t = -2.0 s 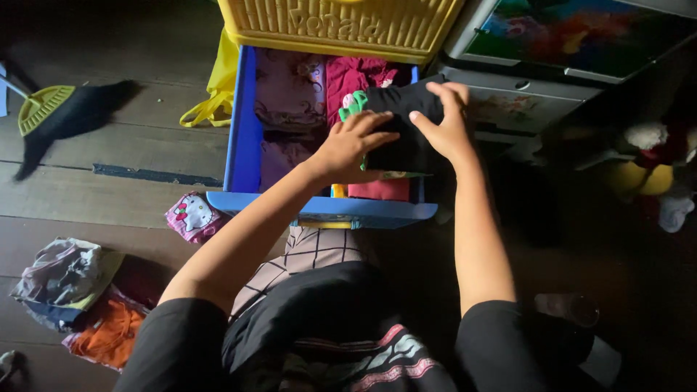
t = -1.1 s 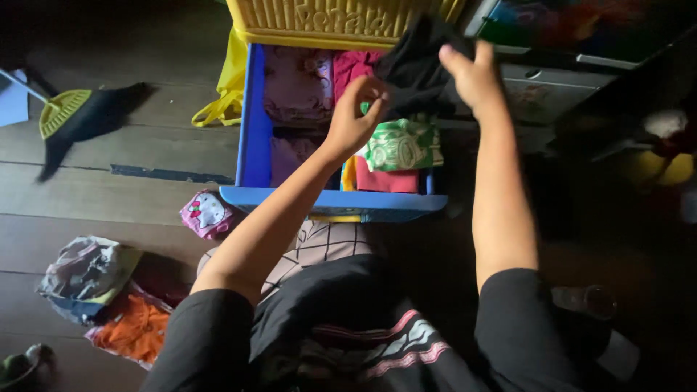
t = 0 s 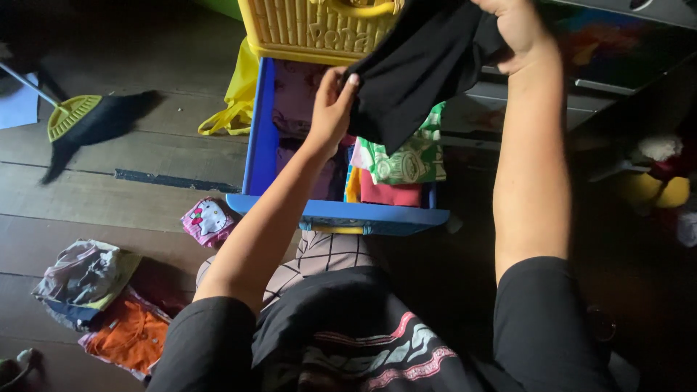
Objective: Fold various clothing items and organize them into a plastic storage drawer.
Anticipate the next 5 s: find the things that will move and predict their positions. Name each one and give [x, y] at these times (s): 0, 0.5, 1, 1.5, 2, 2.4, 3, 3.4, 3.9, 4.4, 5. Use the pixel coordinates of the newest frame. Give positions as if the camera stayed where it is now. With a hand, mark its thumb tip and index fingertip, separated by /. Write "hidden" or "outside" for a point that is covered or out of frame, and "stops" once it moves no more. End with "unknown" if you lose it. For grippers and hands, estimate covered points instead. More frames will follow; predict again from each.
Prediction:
black garment: [416, 68] [439, 27] [360, 60] [329, 82] [322, 95] [326, 98] [320, 94] [323, 96] [317, 108] [317, 113] [326, 138]
left hand: [356, 79]/[356, 73] [346, 88]/[351, 80] [280, 32]/[368, 44] [290, 50]/[317, 60] [294, 65]/[314, 78] [306, 69]/[312, 71] [299, 102]/[289, 79] [298, 89]/[279, 84] [290, 77]/[282, 54] [277, 72]/[274, 78] [314, 136]/[318, 101]
right hand: outside outside [379, 77]/[368, 78] [368, 54]/[377, 45] [350, 73]/[347, 62] [364, 99]/[348, 63] [354, 95]/[352, 62] [358, 98]/[357, 74] [360, 96]/[353, 95] [337, 116]/[341, 106] [347, 119]/[326, 102]

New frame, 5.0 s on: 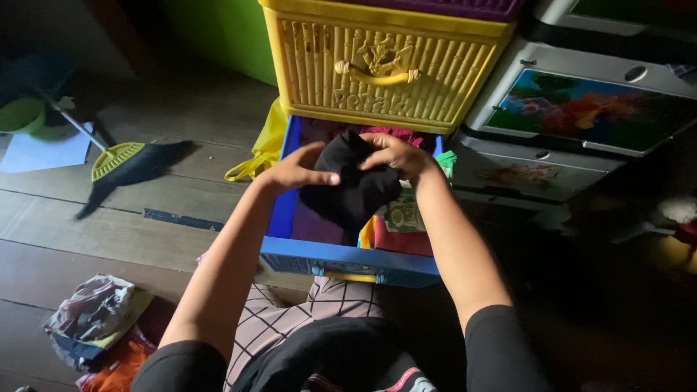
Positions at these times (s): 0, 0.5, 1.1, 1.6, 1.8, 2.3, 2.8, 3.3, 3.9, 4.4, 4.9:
black garment: [351, 183] [327, 160] [325, 194] [330, 215] [330, 215] [328, 218] [330, 220] [341, 215] stops
green printed shirt: [408, 205] [408, 205] [408, 205] [408, 205] [408, 205] [408, 205] [408, 205] [415, 192] [437, 196] [443, 185] [446, 174]
left hand: [334, 180]/[340, 150] [320, 148]/[320, 135] [307, 192]/[311, 156] [313, 213]/[317, 205] [314, 215]/[317, 208] [312, 219]/[311, 215] [320, 215]/[318, 216] [380, 183]/[380, 160] [425, 243]/[433, 188] [423, 213]/[435, 188] [401, 170]/[413, 166]
right hand: [365, 167]/[347, 152] [365, 143]/[342, 148] [344, 186]/[359, 156] [346, 212]/[337, 203] [348, 218]/[342, 208] [349, 219]/[347, 217] [347, 216]/[339, 210] [389, 164]/[383, 156] [424, 161]/[419, 148] [439, 159]/[429, 154] [436, 177]/[435, 156]

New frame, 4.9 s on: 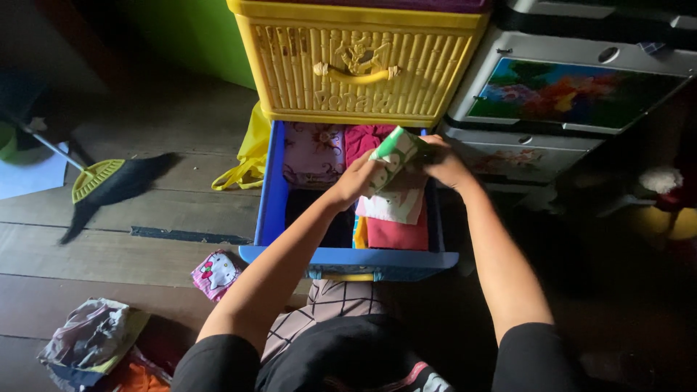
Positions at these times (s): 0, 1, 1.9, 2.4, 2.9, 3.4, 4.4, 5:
green printed shirt: [396, 160] [387, 170] [388, 181] [396, 169] [396, 169] [393, 171] stops
left hand: [376, 160]/[388, 155] [349, 160]/[363, 162] [361, 177]/[370, 177] [364, 178]/[371, 177] [377, 187]/[376, 178] [382, 174]/[383, 157] [375, 176]/[380, 170] [374, 176]/[379, 168]
right hand: [411, 164]/[409, 143] [423, 164]/[425, 140] [407, 167]/[415, 158] [410, 139]/[416, 127] [420, 148]/[424, 134] [422, 149]/[419, 135] [380, 175]/[381, 152] [380, 172]/[387, 149]

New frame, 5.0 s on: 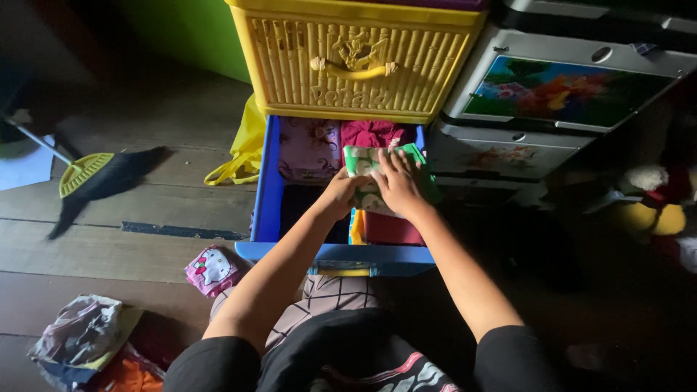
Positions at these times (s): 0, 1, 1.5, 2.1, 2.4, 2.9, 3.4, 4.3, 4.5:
green printed shirt: [387, 174] [386, 129] [400, 134] [389, 152] [391, 164] [393, 182] [392, 182] [390, 178] [376, 170]
left hand: [368, 176]/[373, 167] [378, 120]/[380, 107] [397, 167]/[409, 131] [382, 195]/[388, 154] [376, 165]/[376, 161] [367, 177]/[360, 153] [364, 183]/[374, 166] [379, 178]/[374, 162] [363, 168]/[359, 151]
right hand: [375, 172]/[382, 148] [405, 129]/[410, 121] [423, 121]/[391, 123] [413, 130]/[385, 135] [424, 134]/[393, 136] [412, 159]/[428, 138] [410, 163]/[410, 156] [411, 163]/[407, 151] [398, 159]/[397, 140]

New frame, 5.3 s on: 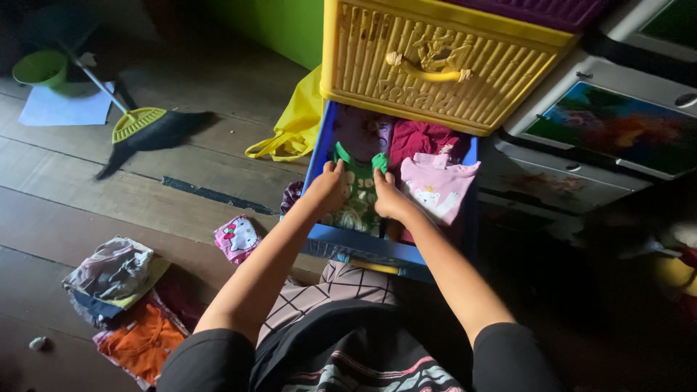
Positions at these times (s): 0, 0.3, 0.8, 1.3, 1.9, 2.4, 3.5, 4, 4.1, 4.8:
light pink cartoon shirt: [436, 189] [436, 189] [436, 189] [436, 189] [443, 195] [453, 176] [442, 194] [441, 208] [442, 208] [461, 214]
left hand: [338, 198]/[337, 186] [341, 201]/[337, 200] [340, 205]/[339, 199] [352, 207]/[352, 204] [415, 200]/[412, 201] [414, 160]/[415, 161] [394, 153]/[422, 164] [413, 180]/[414, 172] [410, 184]/[409, 174] [401, 222]/[421, 219]
right hand: [381, 204]/[379, 165] [380, 209]/[375, 170] [380, 210]/[375, 203] [369, 207]/[361, 189] [425, 204]/[425, 177] [443, 188]/[441, 180] [449, 164]/[462, 140] [461, 177]/[465, 172] [463, 180]/[468, 176] [473, 212]/[468, 210]

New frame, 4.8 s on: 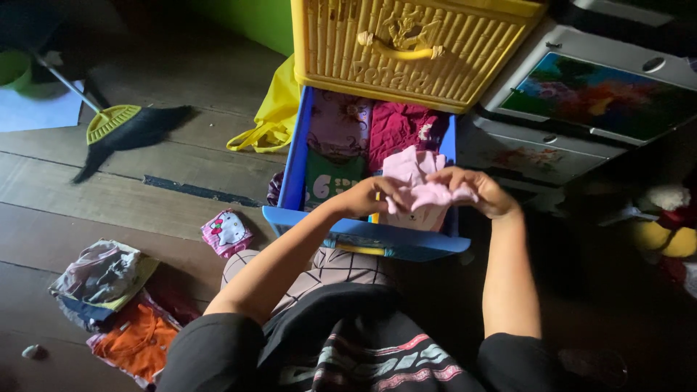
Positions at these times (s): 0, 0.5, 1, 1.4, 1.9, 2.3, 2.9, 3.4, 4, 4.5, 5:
light pink cartoon shirt: [420, 191] [420, 188] [439, 170] [416, 171] [422, 185] [421, 186] [422, 185] [420, 184] [421, 178] [377, 168] [345, 175]
left hand: [385, 208]/[405, 204] [397, 177]/[407, 173] [417, 211]/[419, 211] [410, 191]/[405, 168] [402, 198]/[386, 165] [405, 199]/[394, 167] [412, 206]/[386, 176] [408, 200]/[383, 179] [401, 185]/[379, 152] [357, 176]/[365, 146] [329, 184]/[325, 180]
right hand: [454, 192]/[450, 190] [437, 199]/[432, 186] [467, 156]/[457, 146] [437, 166]/[435, 153] [430, 189]/[448, 158] [435, 182]/[456, 166] [442, 186]/[453, 170] [439, 184]/[450, 170] [434, 182]/[434, 153] [389, 179]/[395, 140] [366, 184]/[363, 144]

